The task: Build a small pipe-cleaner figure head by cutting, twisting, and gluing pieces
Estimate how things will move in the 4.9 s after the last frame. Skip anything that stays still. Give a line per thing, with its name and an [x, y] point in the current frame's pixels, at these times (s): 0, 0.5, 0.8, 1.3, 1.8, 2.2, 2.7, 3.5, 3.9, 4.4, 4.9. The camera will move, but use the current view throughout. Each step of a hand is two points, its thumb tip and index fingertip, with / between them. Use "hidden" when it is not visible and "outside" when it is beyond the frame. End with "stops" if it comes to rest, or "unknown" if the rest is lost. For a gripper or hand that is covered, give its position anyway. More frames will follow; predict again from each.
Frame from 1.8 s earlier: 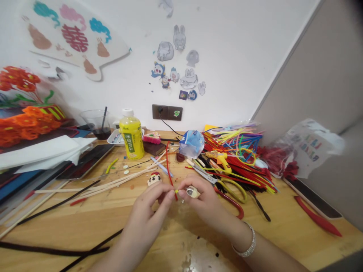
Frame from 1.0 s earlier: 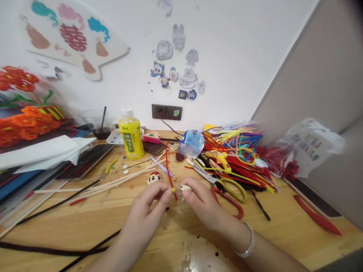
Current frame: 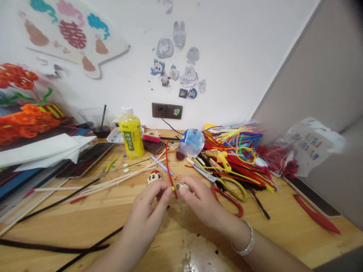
pipe-cleaner figure head with red hair: [154, 177] [154, 177] [154, 177] [155, 179] [171, 186] [172, 188] [173, 187] [172, 187] [173, 186] [173, 187] [175, 183]
tiny yellow pipe-cleaner piece: [173, 188] [173, 189] [176, 192] [181, 188] [176, 185] [173, 187] stops
nail clipper with keys attached: [183, 187] [187, 185] [193, 181] stops
left hand: [170, 190]/[171, 199] [172, 188]/[172, 199] [176, 191]/[177, 202] [154, 186]/[153, 172] [169, 192]/[170, 176] [169, 194]/[172, 176] [170, 196]/[171, 178] [169, 196]/[171, 178] [170, 195]/[171, 177] [169, 196]/[171, 177] [178, 193]/[174, 175]
right hand: [179, 187]/[181, 195] [182, 186]/[181, 181] [176, 194]/[175, 193] [182, 189]/[181, 190] [177, 188]/[174, 187] [179, 190]/[172, 190] [179, 191]/[178, 191] stops

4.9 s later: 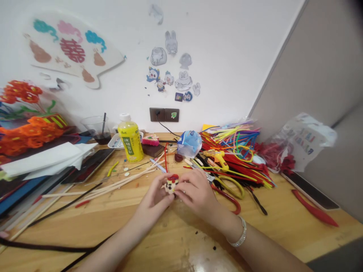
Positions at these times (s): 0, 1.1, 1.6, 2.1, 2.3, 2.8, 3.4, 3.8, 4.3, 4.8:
pipe-cleaner figure head with red hair: [171, 184] [163, 205] [160, 203] [165, 208] [165, 206] [153, 194] [155, 191] [156, 189] [171, 212] [175, 216]
tiny yellow pipe-cleaner piece: [173, 189] [170, 187] [171, 189] [172, 191] [172, 190] [156, 176] [159, 175] [161, 175] [180, 191] [184, 193]
yellow hot glue gun: [217, 157] [213, 153] [221, 146] [207, 158] [199, 164] [192, 175] [201, 162] [202, 162] [203, 167] [194, 178]
long red pipe cleaner: hidden hidden hidden hidden [185, 164] [177, 206] [155, 198] [143, 181] stops
left hand: [175, 193]/[172, 177] [173, 187]/[169, 198] [169, 183]/[165, 195] [174, 188]/[170, 201] [173, 189]/[170, 202] [158, 177]/[158, 181] [132, 165]/[131, 166] [163, 175]/[161, 185] [184, 193]/[180, 202] [189, 196]/[185, 206]
right hand: [177, 190]/[175, 191] [207, 156]/[209, 155] [223, 151]/[228, 145] unknown

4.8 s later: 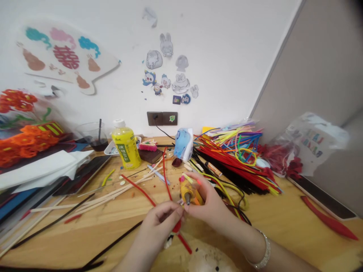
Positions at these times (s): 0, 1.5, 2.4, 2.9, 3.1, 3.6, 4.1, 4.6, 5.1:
pipe-cleaner figure head with red hair: [172, 233] [174, 224] [160, 215] stops
yellow hot glue gun: [191, 190] [183, 193] [193, 188] stops
left hand: [187, 209]/[183, 220] [174, 201]/[178, 198] [162, 194]/[159, 203] stops
right hand: [186, 208]/[183, 177] [180, 214]/[184, 175] [204, 190]/[199, 175] [205, 189]/[199, 175] [205, 189]/[199, 176] [206, 189]/[199, 176] stops

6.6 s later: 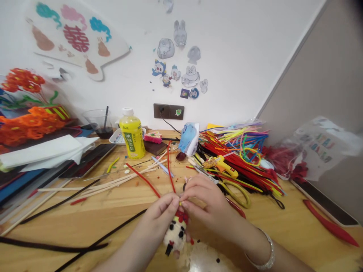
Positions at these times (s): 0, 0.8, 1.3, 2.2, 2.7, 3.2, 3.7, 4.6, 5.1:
pipe-cleaner figure head with red hair: [176, 231] [175, 230] [172, 221] [172, 221] [171, 221] [172, 221] [173, 209] [180, 198] [180, 198]
tiny yellow pipe-cleaner piece: [180, 202] [181, 202] [177, 220] hidden hidden hidden [176, 215] [180, 202] [181, 203]
left hand: [185, 197]/[183, 213] [183, 198]/[179, 215] [181, 194]/[176, 207] [178, 195]/[175, 206] [179, 195]/[176, 206] [178, 196]/[177, 207] [173, 189]/[171, 193] [185, 204]/[181, 185] [185, 205]/[181, 184]
right hand: [183, 203]/[182, 205] [183, 203]/[183, 206] [180, 226]/[176, 228] [178, 227]/[176, 232] [177, 225]/[176, 229] [178, 224]/[176, 232] [177, 227]/[172, 192] [183, 207]/[180, 189] [185, 205]/[180, 190]

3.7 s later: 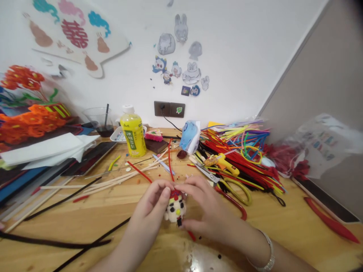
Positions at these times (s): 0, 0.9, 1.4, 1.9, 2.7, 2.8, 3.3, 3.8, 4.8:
pipe-cleaner figure head with red hair: [175, 206] [182, 195] [182, 195] [182, 196] [181, 197] stops
tiny yellow pipe-cleaner piece: [178, 212] [182, 199] [183, 201] [182, 202] [181, 202] [181, 202] [182, 202] [182, 199] [178, 199]
left hand: [176, 187]/[173, 191] [187, 201]/[183, 183] [187, 202]/[183, 182] [190, 203]/[185, 182] [188, 207]/[182, 184] [188, 207]/[182, 185] [187, 206]/[183, 184] [183, 196]/[182, 182] [179, 186]/[182, 181]
right hand: [179, 224]/[174, 189] [185, 204]/[182, 187] [187, 203]/[182, 188] [185, 203]/[180, 187] [185, 208]/[180, 189] [184, 208]/[180, 190] [184, 208]/[180, 190] [186, 205]/[179, 185] [182, 205]/[177, 186]

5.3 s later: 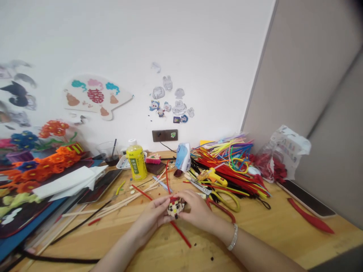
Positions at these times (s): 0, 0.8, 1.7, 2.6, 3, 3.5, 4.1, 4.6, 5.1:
pipe-cleaner figure head with red hair: [175, 206] [173, 198] [175, 204] [173, 199] [162, 194] [159, 194] [156, 195] [158, 200] [156, 202]
tiny yellow pipe-cleaner piece: [175, 211] [172, 201] hidden hidden hidden hidden hidden hidden hidden
scissors with red and yellow handles: [215, 199] [215, 199] [215, 199] [215, 199] [211, 195] [212, 194] [214, 188] [207, 205] [211, 212]
blue and white plastic packet: [183, 157] [183, 157] [183, 157] [183, 157] [183, 157] [183, 157] [187, 157] [188, 164] [188, 164]
left hand: [173, 200]/[179, 196] [169, 197]/[170, 188] [177, 212]/[173, 197] [179, 205]/[176, 191] [165, 194]/[164, 188] [159, 200]/[157, 186] [161, 199]/[157, 185] [162, 208]/[158, 189] [161, 208]/[157, 191]
right hand: [179, 214]/[172, 199] [180, 208]/[176, 196] [180, 208]/[178, 206] [180, 204]/[181, 200] [202, 202]/[199, 191] [213, 196]/[211, 184] [214, 197]/[212, 182] [204, 214]/[205, 196] [209, 217]/[211, 202]

